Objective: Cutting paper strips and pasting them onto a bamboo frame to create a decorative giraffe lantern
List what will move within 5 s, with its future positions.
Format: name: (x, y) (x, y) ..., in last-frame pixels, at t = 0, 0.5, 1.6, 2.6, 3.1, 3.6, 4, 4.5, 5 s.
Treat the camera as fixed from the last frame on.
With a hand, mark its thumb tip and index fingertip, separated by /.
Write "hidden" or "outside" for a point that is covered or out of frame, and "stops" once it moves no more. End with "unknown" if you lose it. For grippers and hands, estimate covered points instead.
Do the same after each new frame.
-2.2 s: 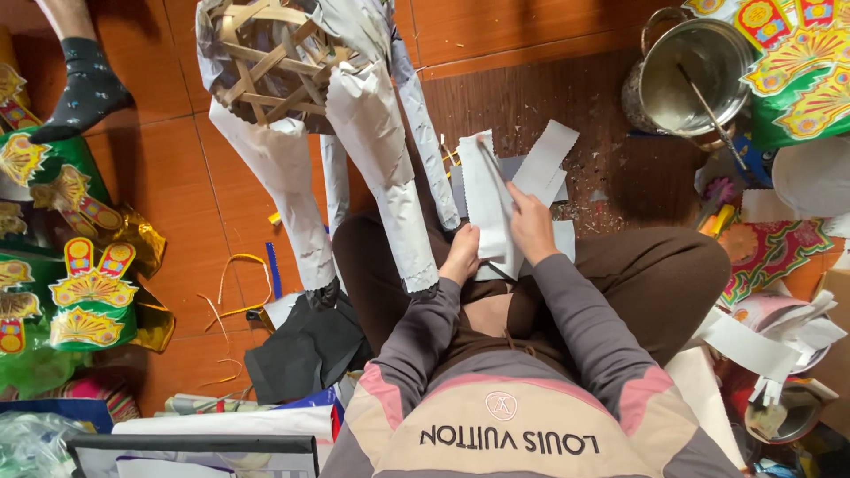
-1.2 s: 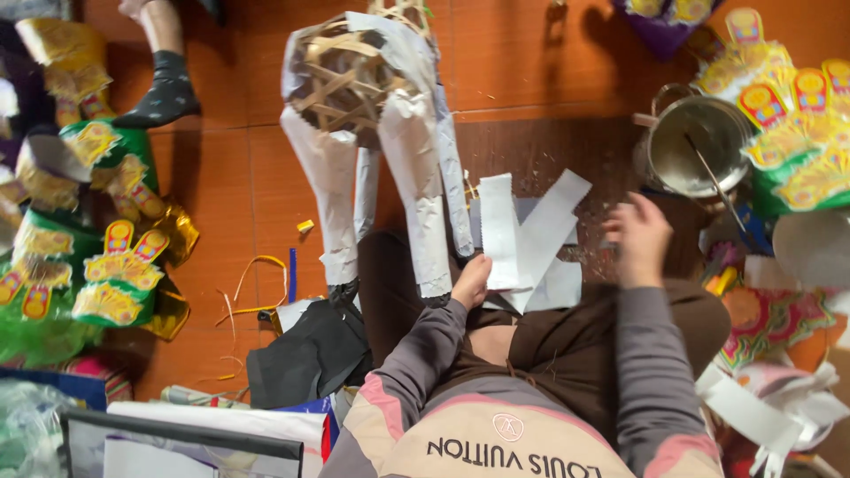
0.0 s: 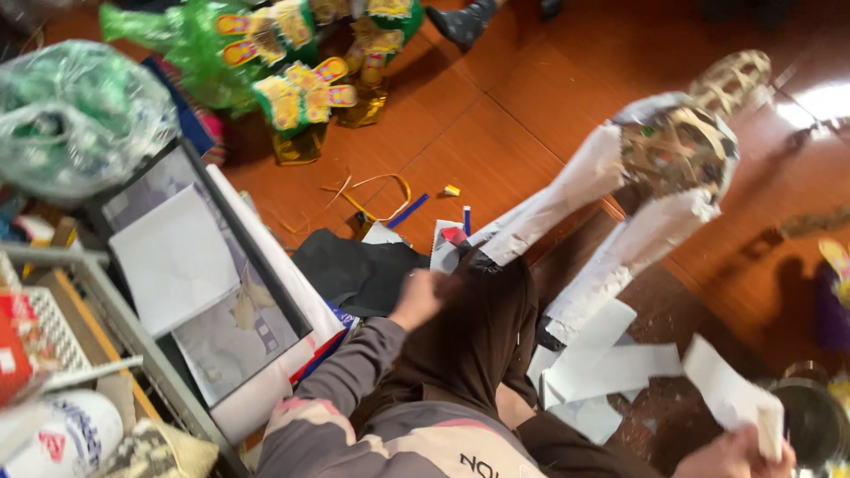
white serrated paper strip: (728, 388) (624, 359) (653, 203) (632, 198) (637, 200) (631, 202) (622, 201) (604, 195) (613, 197)
left hand: (449, 285)/(454, 286) (607, 353)/(626, 310) (581, 146)/(573, 161) (589, 129)/(591, 137) (547, 137)/(553, 145) (533, 139)/(541, 147) (539, 140)/(549, 151) (573, 165)/(584, 179) (553, 146)/(567, 160)
right hand: (753, 414)/(778, 429) (643, 379)/(638, 365) (713, 238)/(708, 241) (702, 229)/(677, 216) (716, 247)/(736, 232) (735, 226)/(708, 227) (715, 217)/(695, 221) (726, 301)/(740, 293) (764, 376)/(775, 379)

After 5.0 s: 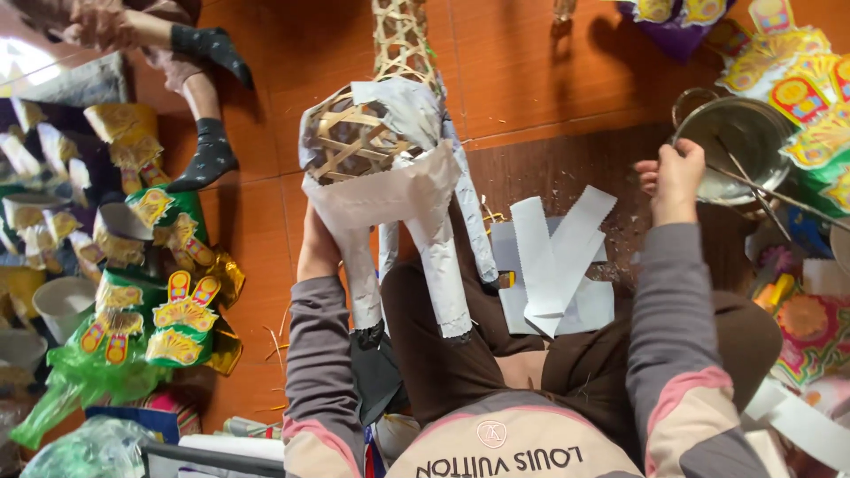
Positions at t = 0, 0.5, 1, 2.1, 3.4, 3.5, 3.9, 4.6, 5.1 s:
wooden glue brush: (770, 194) (770, 194) (770, 194) (770, 194) (745, 183) (723, 189) (676, 196) (543, 286) (544, 336)
left hand: (299, 219)/(327, 206) (290, 227)/(318, 210) (269, 227)/(300, 206) (348, 282)/(370, 275) (524, 280)/(525, 273) (529, 279)/(525, 271) (531, 284)/(525, 271) (535, 277)/(535, 275) (525, 275)/(525, 274)
right hand: (651, 151)/(666, 138) (445, 161)/(447, 171) (439, 162)/(432, 174) (535, 283)/(543, 267) (768, 205)/(766, 195) (745, 208)/(742, 205) (690, 238)/(682, 222) (578, 320)/(567, 302) (578, 372)/(572, 360)

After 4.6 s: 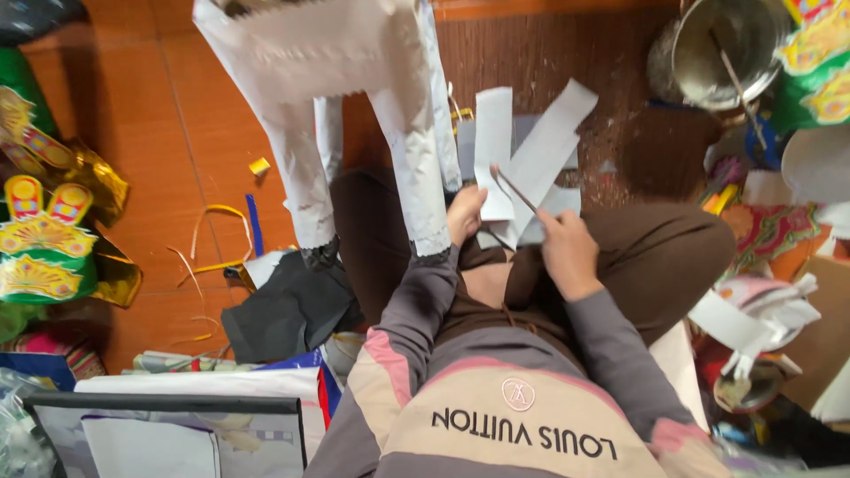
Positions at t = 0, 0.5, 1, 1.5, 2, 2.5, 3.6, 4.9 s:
wooden glue brush: (515, 191) (509, 246) (510, 123) (513, 121) (696, 78) (628, 95) (675, 57) (717, 106)
white serrated paper strip: (494, 153) (493, 148) (493, 154) (492, 157) (507, 160) (523, 186) (549, 234) (509, 252)
left hand: (495, 185)/(493, 182) (486, 182)/(483, 182) (484, 185)/(483, 183) (488, 185)/(483, 183) (497, 183)/(498, 180) (510, 196)/(510, 183) (529, 246)/(534, 221) (232, 268)/(254, 267)
right hand: (549, 229)/(538, 209) (541, 281)/(534, 269) (525, 168)/(518, 145) (533, 168)/(524, 146) (690, 137)/(699, 111) (618, 145)/(626, 136) (669, 133)/(678, 120) (577, 237)/(566, 234)

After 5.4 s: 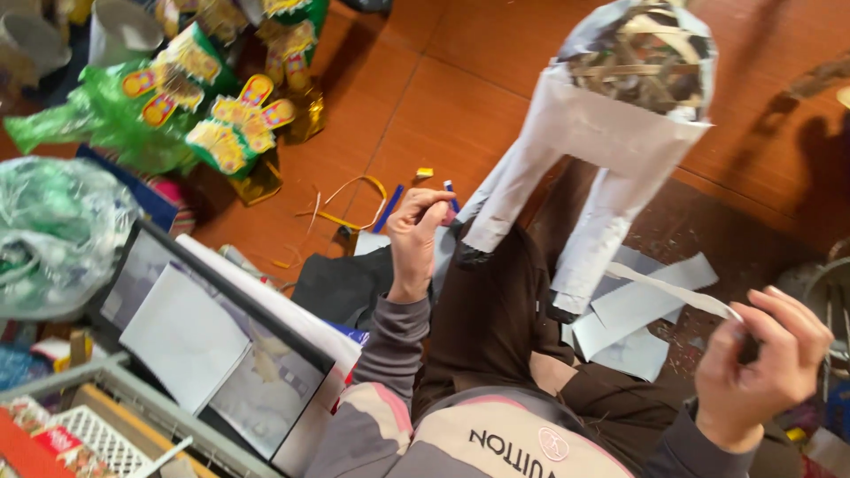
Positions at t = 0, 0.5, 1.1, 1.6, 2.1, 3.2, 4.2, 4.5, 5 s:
white serrated paper strip: (671, 288) (651, 290) (656, 292) (673, 301) (759, 266) (670, 73) (635, 85) (613, 95) (622, 72)
left hand: (444, 200)/(450, 198) (424, 203)/(423, 200) (391, 195)/(357, 177) (401, 187)/(418, 206) (579, 259)/(580, 250) (546, 51)/(561, 23) (537, 70)/(558, 54) (520, 99)/(534, 89) (487, 225)/(495, 223)
right hand: (752, 313)/(735, 309) (731, 309)/(723, 306) (733, 312)/(724, 308) (757, 317)/(744, 318) outside (724, 122)/(749, 96) (696, 135)/(694, 99) (665, 147)/(680, 110) (581, 273)/(585, 253)

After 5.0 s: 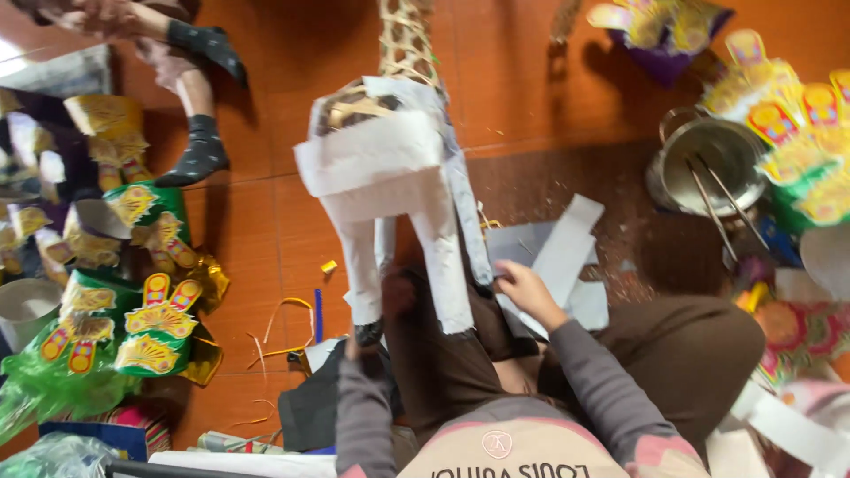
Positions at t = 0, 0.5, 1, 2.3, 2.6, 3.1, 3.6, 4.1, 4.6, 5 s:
wooden glue brush: (711, 210) (711, 210) (705, 209) (331, 258) (328, 251) (473, 178) (453, 85) (466, 93) (460, 87) (627, 188)
white serrated paper strip: (369, 153) (369, 153) (369, 153) (375, 153) (372, 152) (382, 154) (381, 157) (368, 162) (375, 160) (387, 164)
left hand: (384, 299)/(393, 290) (503, 300)/(508, 290) (337, 297)/(342, 287) (314, 166)/(317, 170) (310, 162)/(313, 158) (311, 158)/(324, 158) (322, 156)/(324, 155) (294, 195)/(300, 160) (297, 197)/(304, 164) (372, 320)/(373, 325)
right hand: (494, 282)/(488, 262) (586, 264)/(582, 249) (715, 243)/(710, 226) (355, 289)/(352, 275) (363, 290)/(355, 276) (453, 239)/(438, 233) (450, 156)/(442, 136) (451, 158)/(447, 136) (452, 157)/(452, 129) (617, 241)/(632, 218)

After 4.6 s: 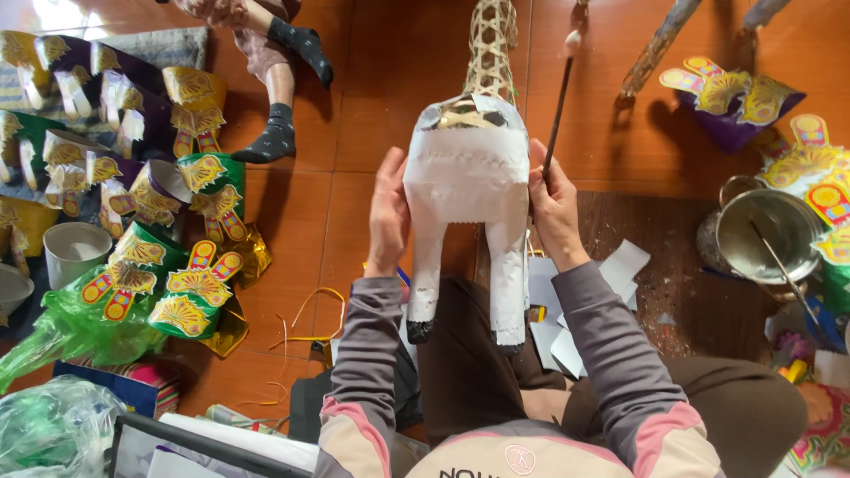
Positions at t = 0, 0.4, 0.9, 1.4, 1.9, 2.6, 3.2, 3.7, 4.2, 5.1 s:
wooden glue brush: (559, 106) (689, 233) (757, 259) (740, 256) (700, 260) (574, 291) (572, 362) (589, 263) (587, 274) (791, 296)
white serrated paper strip: (620, 268) (620, 268) (620, 268) (592, 270) (574, 281) (566, 283) (568, 280) (569, 287) (568, 291) (635, 303)
left hand: (384, 180)/(394, 151) (410, 317)/(410, 322) (584, 327)/(568, 306) (567, 323)/(560, 307) (570, 332)/(560, 309) (564, 315)/(562, 318) (568, 312)/(557, 312) (560, 317)/(556, 318) (559, 319)/(550, 319) (622, 322)/(624, 319)
right hand: (535, 169)/(538, 145) (669, 284)/(687, 264) (772, 306)/(771, 293) (758, 302)/(755, 289) (690, 301)/(677, 292) (602, 342)/(592, 313) (601, 411)/(591, 389) (599, 309)/(592, 284) (605, 321)/(595, 294) (629, 316)/(636, 273)

